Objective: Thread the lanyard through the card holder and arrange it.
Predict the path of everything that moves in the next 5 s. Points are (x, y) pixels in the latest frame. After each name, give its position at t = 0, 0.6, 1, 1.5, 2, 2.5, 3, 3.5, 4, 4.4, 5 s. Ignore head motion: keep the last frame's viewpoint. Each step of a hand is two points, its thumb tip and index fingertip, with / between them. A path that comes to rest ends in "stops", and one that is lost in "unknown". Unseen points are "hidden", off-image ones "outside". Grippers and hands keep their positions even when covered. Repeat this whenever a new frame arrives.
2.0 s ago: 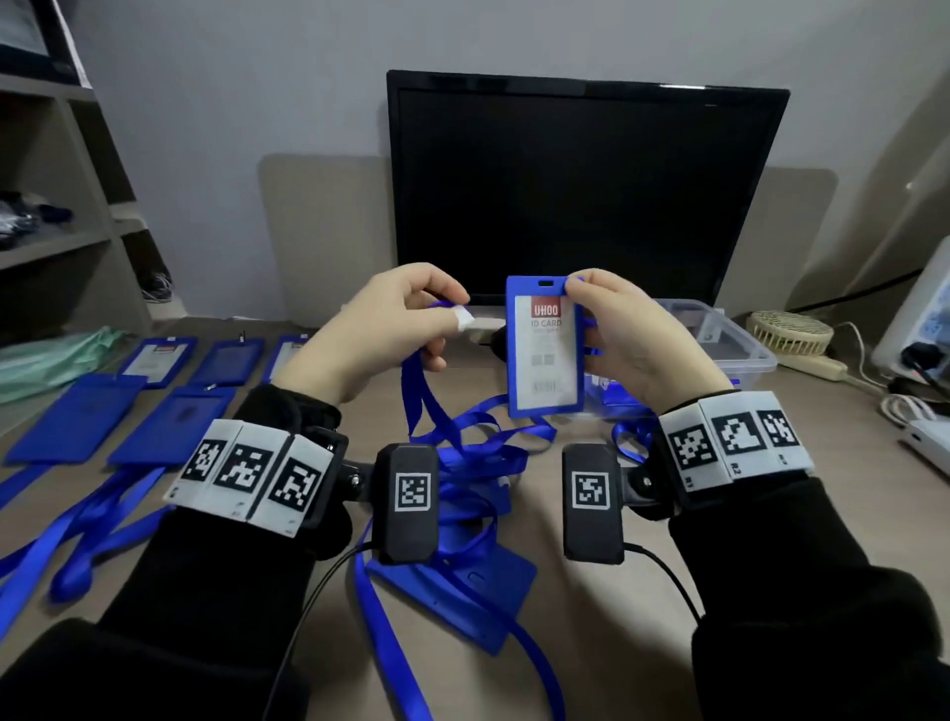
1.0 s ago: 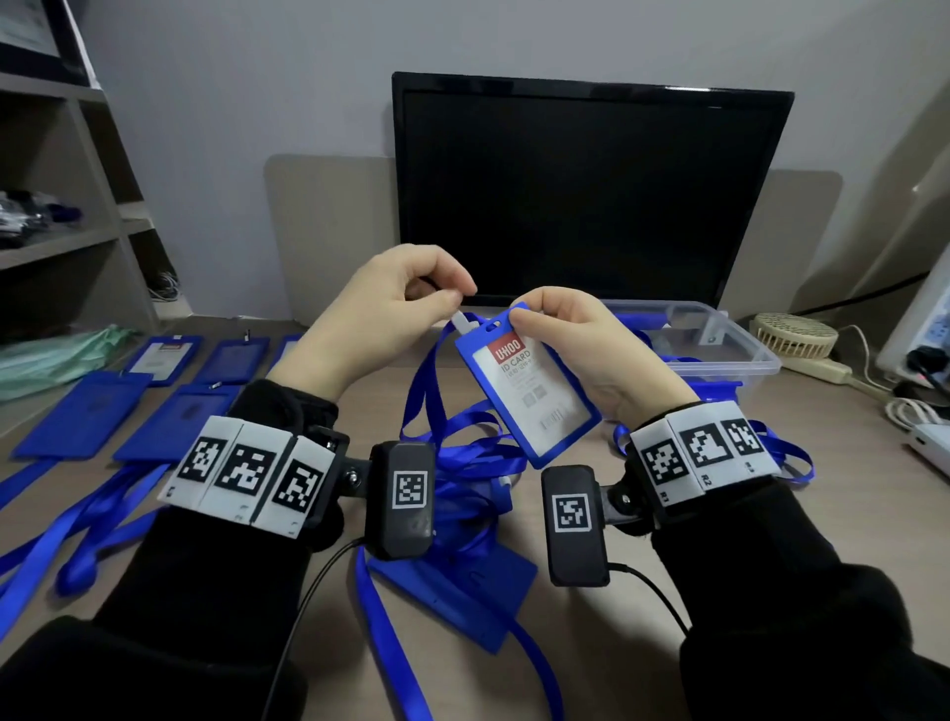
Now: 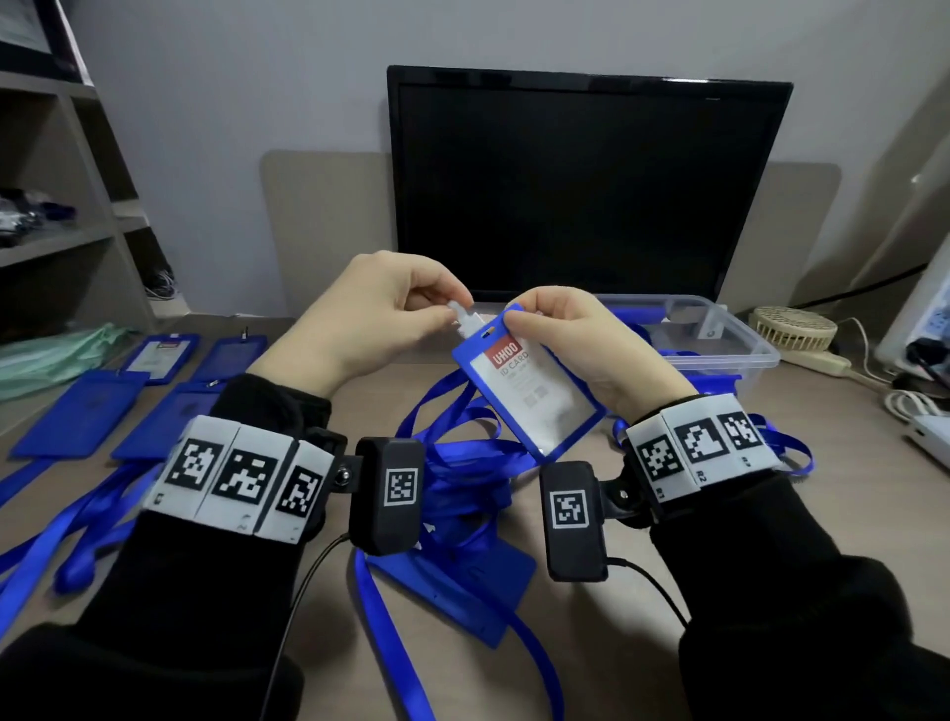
blue card holder with white ID insert: (528, 384) (529, 383) (525, 375) (533, 382) (499, 351) (512, 259) (533, 56) (244, 51) outside outside outside
blue lanyard with white clip: (442, 398) (439, 399) (440, 390) (451, 393) (446, 414) (453, 399) (396, 351) outside outside outside hidden
left hand: (454, 308)/(471, 305) (486, 316)/(487, 311) (492, 287)/(492, 287) (495, 311)/(506, 311) (475, 277)/(485, 262) (508, 259)/(513, 248) (432, 168)/(452, 178) outside/(99, 88) outside outside outside
right hand: (500, 310)/(497, 322) (503, 310)/(502, 317) (503, 297)/(497, 308) (505, 313)/(499, 320) (500, 300)/(484, 294) (540, 246)/(528, 248) (544, 126)/(533, 139) (278, 118)/(262, 147) (1, 384)/outside (1, 491)/outside outside/(7, 450)

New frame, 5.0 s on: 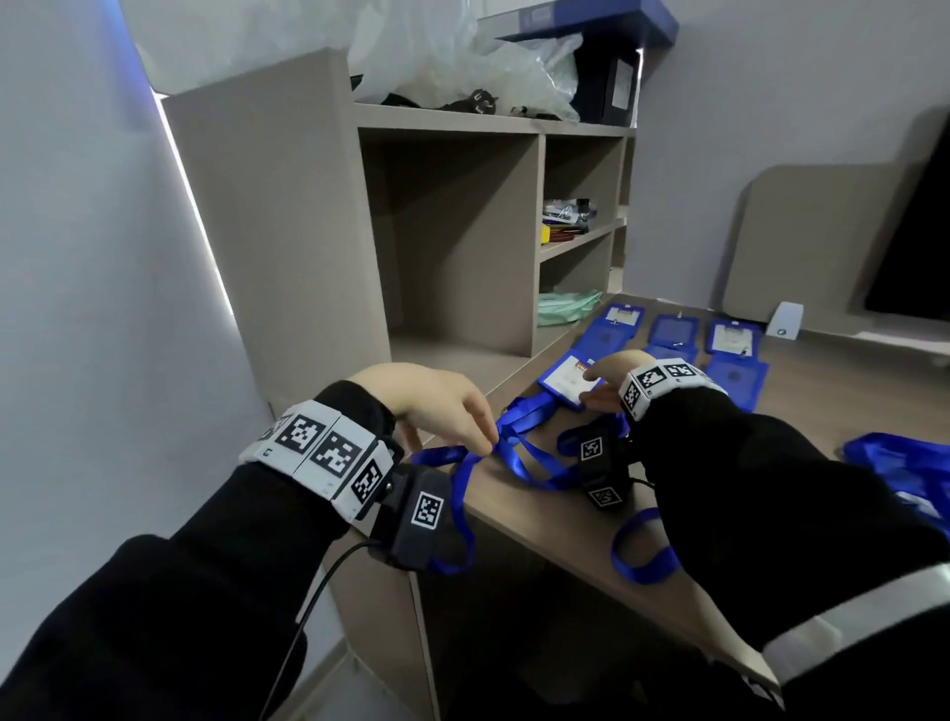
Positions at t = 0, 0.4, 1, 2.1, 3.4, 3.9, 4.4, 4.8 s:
blue lanyard with white clip: (472, 453) (624, 424) (624, 424) hidden hidden hidden hidden hidden
left hand: (492, 449)/(501, 445) (708, 382)/(706, 374) outside outside outside outside outside outside
right hand: (583, 349)/(596, 350) (709, 341)/(710, 349) outside outside outside outside outside outside

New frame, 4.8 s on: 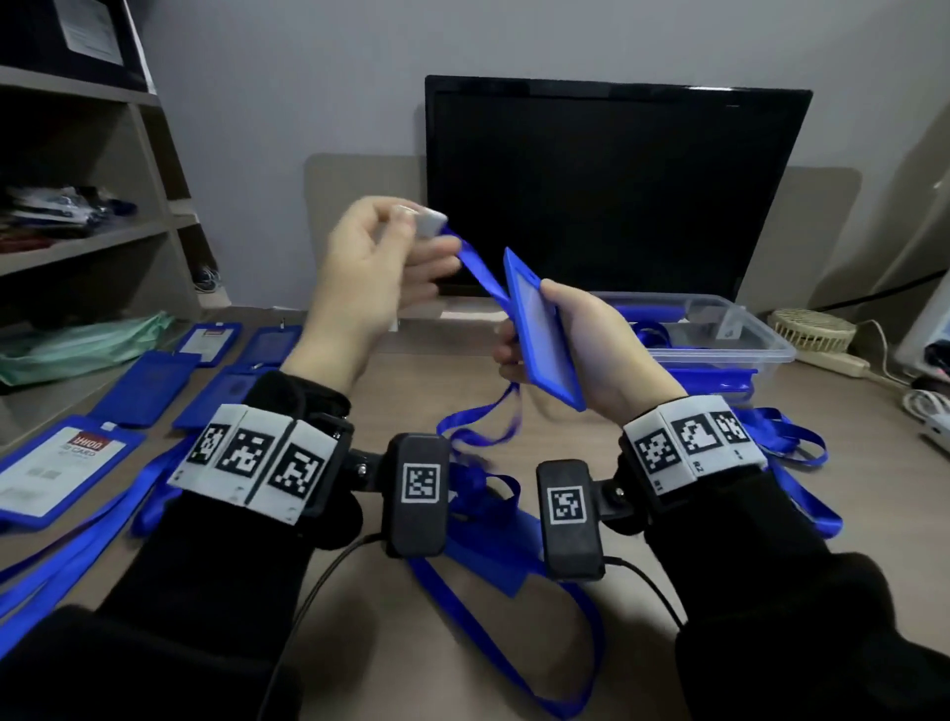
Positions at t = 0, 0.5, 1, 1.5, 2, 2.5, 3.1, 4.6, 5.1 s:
empty translucent blue card holder: (543, 329) (572, 301) (661, 282) (770, 291) (764, 301) (738, 287) (808, 272) (539, 339) (542, 325)
blue lanyard with white clip: (497, 349) (490, 359) (568, 320) (686, 285) (691, 321) (691, 321) (691, 321) hidden hidden
blue lanyard with metal hook: (784, 437) (784, 437) (784, 437) (784, 437) (784, 437) (816, 398) (900, 296) (434, 340) (454, 367)
left hand: (403, 207)/(427, 216) (481, 300)/(489, 318) (491, 303)/(497, 328) (591, 254)/(596, 265) (672, 284)/(672, 269) (676, 442)/(677, 433) (732, 217)/(748, 220) (430, 271)/(416, 287) (467, 269)/(448, 291)
right hand: (537, 283)/(503, 306) (567, 247)/(543, 277) (674, 248)/(645, 253) (781, 264)/(750, 265) (775, 279)/(759, 282) (748, 251)/(705, 258) (788, 239)/(763, 249) (529, 290)/(522, 315) (544, 266)/(512, 287)

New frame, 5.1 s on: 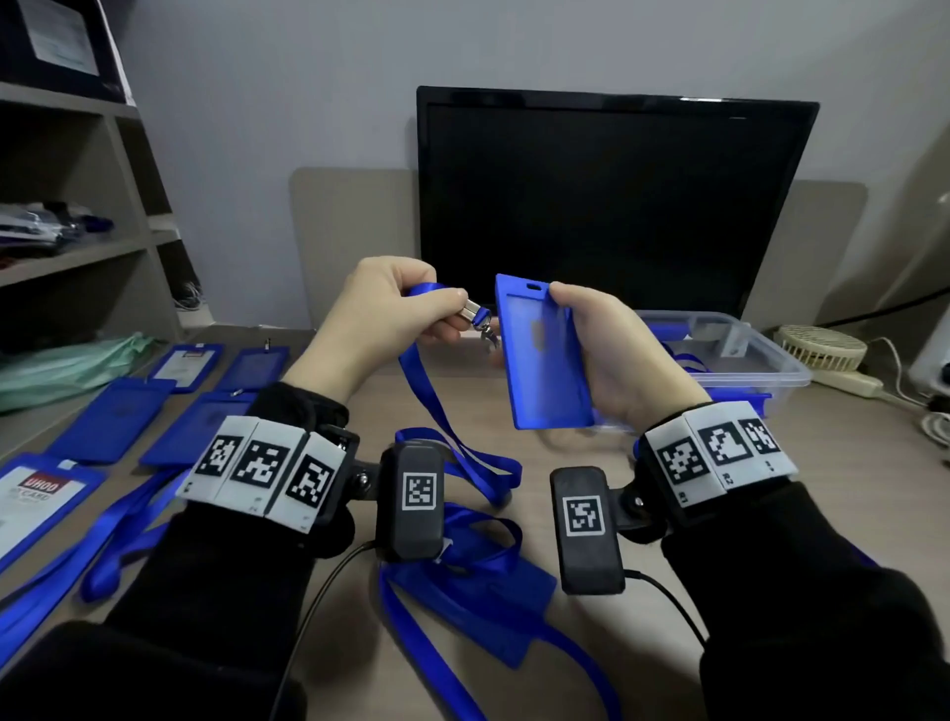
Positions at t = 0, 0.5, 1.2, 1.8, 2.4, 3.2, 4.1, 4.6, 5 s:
empty translucent blue card holder: (543, 352) (553, 334) (559, 340) (560, 337) (535, 369) (535, 367) (539, 354) (543, 350) (510, 313)
blue lanyard with metal hook: (445, 424) (446, 421) (442, 429) (456, 455) (457, 458) stops
left hand: (461, 293)/(441, 318) (465, 297)/(454, 284) (469, 313)/(463, 299) (496, 307)/(508, 342) (483, 300)/(498, 314) (488, 301)/(499, 328) (499, 297)/(506, 328) (509, 295)/(513, 306) (491, 266)/(504, 276)
right hand: (545, 289)/(510, 310) (559, 286)/(513, 293) (560, 295)/(520, 306) (566, 289)/(514, 304) (522, 305)/(506, 335) (514, 309)/(493, 338) (513, 308)/(491, 334) (538, 320)/(504, 330) (515, 280)/(488, 300)

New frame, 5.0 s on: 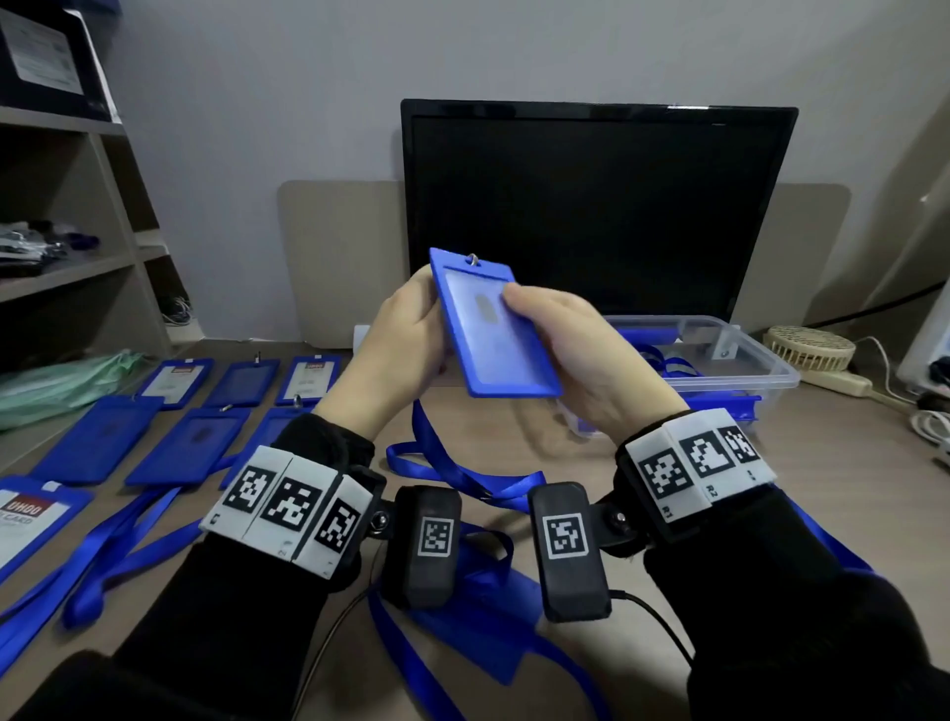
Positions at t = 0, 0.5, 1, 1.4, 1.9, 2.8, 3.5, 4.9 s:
empty translucent blue card holder: (493, 324) (574, 191) (255, 241) outside (31, 572) hidden (82, 561) (82, 561)
blue lanyard with metal hook: (453, 470) (405, 385) (65, 481) outside outside outside stops
blue card holder with oval cutout: (482, 620) (482, 620) (482, 620) (482, 620) (482, 620) (482, 620) (482, 620) (541, 414)
blue lanyard with white clip: (405, 659) (405, 659) (405, 659) (405, 659) (405, 659) (405, 659) (405, 659) (420, 457)
left hand: (474, 277)/(488, 287) (463, 215)/(496, 215) outside/(28, 152) outside outside (193, 552)/(215, 550) (455, 581)/(441, 550) (395, 355)/(407, 356)
right hand: (499, 290)/(473, 310) (622, 186)/(607, 225) (333, 268)/(313, 267) (121, 452)/(95, 460) (136, 509)/(122, 500) (258, 455)/(261, 454) (472, 497)/(463, 496) (543, 381)/(546, 388)

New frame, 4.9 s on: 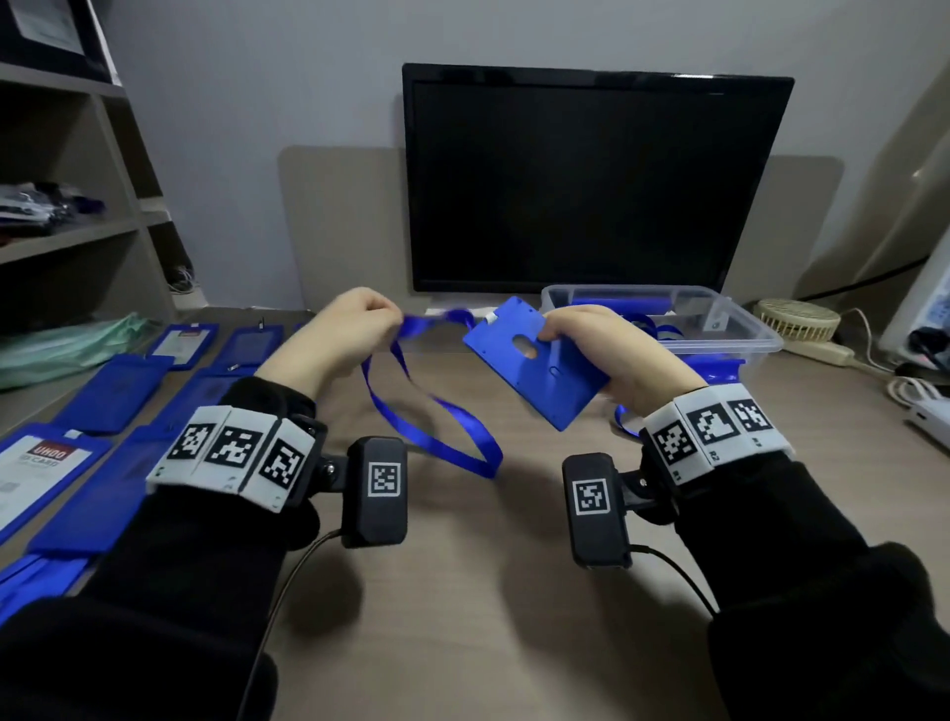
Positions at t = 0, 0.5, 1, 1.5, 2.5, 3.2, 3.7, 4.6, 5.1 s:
blue card holder with oval cutout: (536, 361) (527, 371) (532, 378) (535, 379) (542, 368) (542, 369) (508, 370) (552, 336) (614, 280)
blue lanyard with white clip: (423, 401) (454, 435) (450, 432) (453, 431) (429, 397) (450, 412) (433, 397) (474, 329) (555, 294)
left hand: (398, 313)/(410, 315) (493, 333)/(516, 340) (496, 306)/(509, 339) (497, 303)/(507, 326) (479, 301)/(486, 282) (503, 335)/(504, 313) (471, 294)/(461, 284) (349, 207)/(341, 208) (545, 333)/(542, 355)
right hand: (539, 338)/(541, 344) (510, 334)/(506, 350) (498, 308)/(493, 330) (501, 304)/(496, 327) (513, 300)/(504, 325) (506, 294)/(507, 329) (481, 308)/(476, 332) (547, 285)/(534, 318) (613, 215)/(593, 249)

